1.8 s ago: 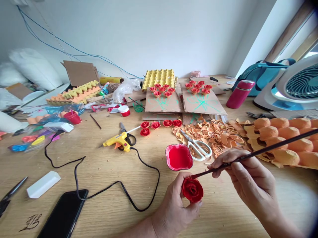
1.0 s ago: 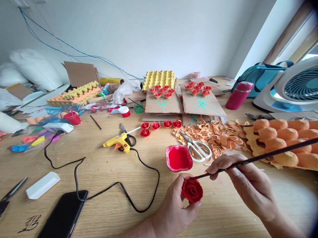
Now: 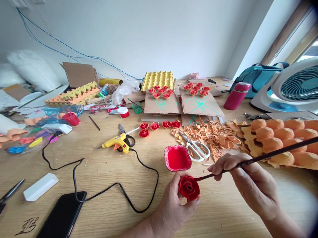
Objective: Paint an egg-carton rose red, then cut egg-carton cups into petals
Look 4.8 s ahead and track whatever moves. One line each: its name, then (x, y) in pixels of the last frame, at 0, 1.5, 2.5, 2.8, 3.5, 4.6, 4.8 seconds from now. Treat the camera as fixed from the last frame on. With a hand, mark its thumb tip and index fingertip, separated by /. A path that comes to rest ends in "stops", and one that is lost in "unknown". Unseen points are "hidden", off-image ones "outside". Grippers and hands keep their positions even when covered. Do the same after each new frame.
red egg-carton rose: (189, 188) (187, 188) (193, 193) (190, 190) stops
long dark paintbrush: (256, 159) (261, 165) (215, 150) (230, 147) (249, 153) (260, 159) (257, 159)
left hand: (199, 200)/(193, 182) (196, 198)/(190, 180) (200, 209)/(196, 189) (197, 205)/(193, 183) stops
right hand: (234, 169)/(226, 171) (229, 173)/(221, 171) (198, 160)/(196, 163) (213, 158)/(206, 159) (227, 165)/(218, 161) (233, 169)/(223, 168) (227, 172)/(217, 170)

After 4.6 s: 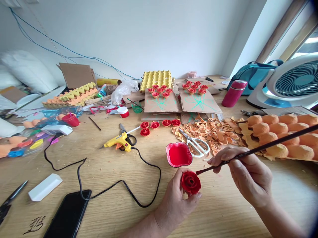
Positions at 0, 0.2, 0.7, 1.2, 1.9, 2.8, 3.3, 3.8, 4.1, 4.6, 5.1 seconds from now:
red egg-carton rose: (191, 182) (190, 183) (191, 183) (190, 183) (191, 184) (148, 133) (161, 130) stops
long dark paintbrush: (256, 150) (254, 151) (248, 152) (256, 163) (256, 142) (265, 139) (276, 139) (280, 139) (277, 140) (275, 141) (265, 141)
left hand: (200, 196)/(194, 178) (199, 195)/(194, 177) (197, 194)/(193, 177) (197, 194)/(193, 177) (198, 197)/(194, 178) (152, 138)/(148, 129) (162, 136)/(161, 128) (166, 135)/(161, 129) (166, 137)/(160, 129) (159, 134)/(160, 129) (182, 175)/(180, 186)
right hand: (231, 161)/(223, 161) (226, 164)/(217, 163) (222, 167)/(214, 165) (226, 172)/(219, 171) (235, 151)/(230, 147) (242, 149)/(235, 148) (245, 152)/(238, 149) (248, 152)/(241, 149) (246, 152)/(240, 149) (248, 151)/(241, 148) (243, 145)/(241, 141)

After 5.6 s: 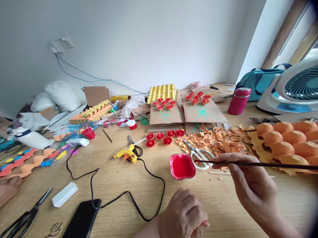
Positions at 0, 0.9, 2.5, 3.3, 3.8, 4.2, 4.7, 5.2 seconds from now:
long dark paintbrush: (256, 164) (256, 174) hidden hidden (218, 168) (219, 167) (217, 146) (250, 137)
bowl of red paint: (182, 167) (185, 166) (138, 128) stops
left hand: (209, 227)/(203, 222) (192, 189)/(185, 148) (141, 134)/(139, 120) (141, 134)/(137, 121) (170, 162)/(176, 162) (186, 195)/(195, 199) (186, 200)/(195, 205) (188, 206)/(198, 213)

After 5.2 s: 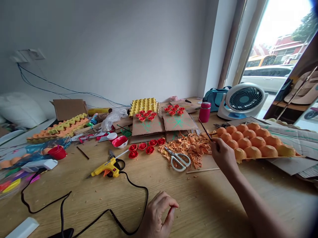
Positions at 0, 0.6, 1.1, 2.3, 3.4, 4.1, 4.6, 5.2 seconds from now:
long dark paintbrush: (211, 139) (208, 146) (204, 147) (204, 148) (204, 152) stops
white-handled scissors: (176, 157) (176, 157) (176, 157) (176, 157) (176, 157) (176, 157) (176, 158) (189, 155)
orange egg-carton cup: hidden hidden hidden hidden (172, 183) (165, 178) stops
left hand: (170, 207)/(178, 210) (173, 213)/(181, 216) (172, 214)/(181, 217) (173, 208)/(181, 210) (178, 191)/(175, 177) (163, 177)/(160, 164) (162, 176)/(161, 166) (164, 177)/(162, 167)
right hand: (211, 144)/(209, 142) (212, 149)/(211, 150) (207, 151)/(206, 151) (202, 146)/(200, 143) (179, 176)/(178, 176) (182, 168)/(179, 166) (177, 161)/(179, 159) (190, 156)/(189, 155)

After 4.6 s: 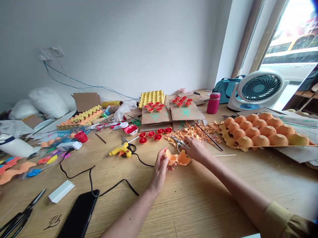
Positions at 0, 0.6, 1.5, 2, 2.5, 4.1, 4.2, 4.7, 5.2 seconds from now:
white-handled scissors: (181, 143) (193, 140) (239, 159) (267, 169) (258, 164) (264, 170) stops
orange egg-carton cup: (171, 158) (171, 159) (168, 165) hidden hidden (154, 159) stops
orange egg-carton cup: (183, 159) (183, 159) (183, 159) (183, 157) (175, 154) (157, 146) stops
thin wooden skewer: (220, 155) (220, 155) (220, 155) (220, 155) (220, 155) (172, 147) (175, 147) (185, 158) (187, 166)
left hand: (167, 156)/(167, 149) (169, 156)/(168, 150) (169, 157)/(170, 156) (178, 173)/(186, 171) (177, 167)/(183, 163) (157, 155)/(162, 149) stops
right hand: (182, 147)/(184, 145) (194, 142)/(193, 141) (242, 166)/(239, 160) (278, 178)/(271, 169) (256, 163)/(252, 160) (173, 149)/(174, 145) (176, 153)/(178, 149) (192, 163)/(193, 166) (201, 174)/(199, 177)

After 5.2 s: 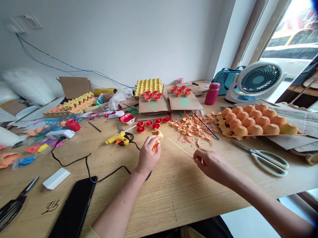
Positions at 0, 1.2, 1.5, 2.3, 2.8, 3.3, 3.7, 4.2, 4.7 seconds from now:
white-handled scissors: (258, 155) (258, 155) (258, 153) (218, 142) (184, 134) (178, 138) (177, 136) (174, 142) (175, 139)
orange egg-carton cup: (155, 147) hidden hidden (163, 149) (162, 150) (162, 144) (159, 140) stops
orange egg-carton cup: (158, 135) (171, 141) (177, 139) (181, 139) stops
thin wooden skewer: (186, 153) (191, 138) stops
left hand: (158, 144)/(163, 138) (171, 153)/(177, 149) (177, 151)/(183, 150) (165, 150)/(167, 145) (162, 142)/(164, 142) (167, 149)/(163, 137) (161, 142)/(160, 136) (157, 142)/(161, 143) (161, 142)/(160, 138)
right hand: (198, 160)/(196, 164) (231, 143)/(229, 141) (258, 151)/(257, 151) unknown

